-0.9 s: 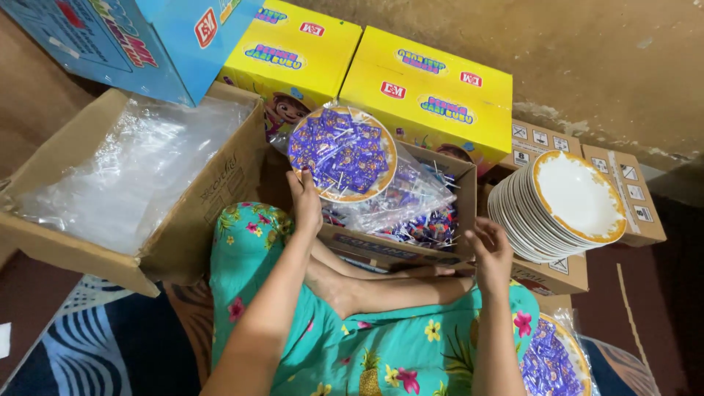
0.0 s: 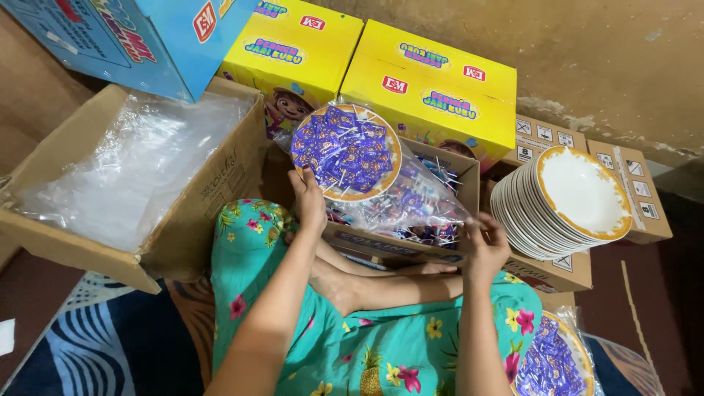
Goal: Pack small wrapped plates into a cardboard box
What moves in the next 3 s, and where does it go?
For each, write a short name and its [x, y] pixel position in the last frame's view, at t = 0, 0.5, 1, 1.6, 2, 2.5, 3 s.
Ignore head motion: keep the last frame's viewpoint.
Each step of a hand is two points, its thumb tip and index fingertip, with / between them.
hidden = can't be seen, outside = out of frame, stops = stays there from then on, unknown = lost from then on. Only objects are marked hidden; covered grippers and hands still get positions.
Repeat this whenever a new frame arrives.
plastic-wrapped plate of purple candies: [345, 152] [346, 147] [339, 147] [339, 149] [341, 149] [361, 149] [404, 187]
left hand: [305, 163]/[294, 164] [318, 173]/[300, 180] [313, 169]/[293, 178] [310, 171]/[291, 180] [311, 169]/[293, 177] [320, 171]/[303, 172] [345, 170]/[347, 164]
right hand: [467, 219]/[479, 217] [390, 206]/[397, 204] [430, 238]/[436, 236] [412, 230]/[414, 231] [491, 226]/[490, 221] [465, 163]/[461, 175] [486, 167]/[429, 176]

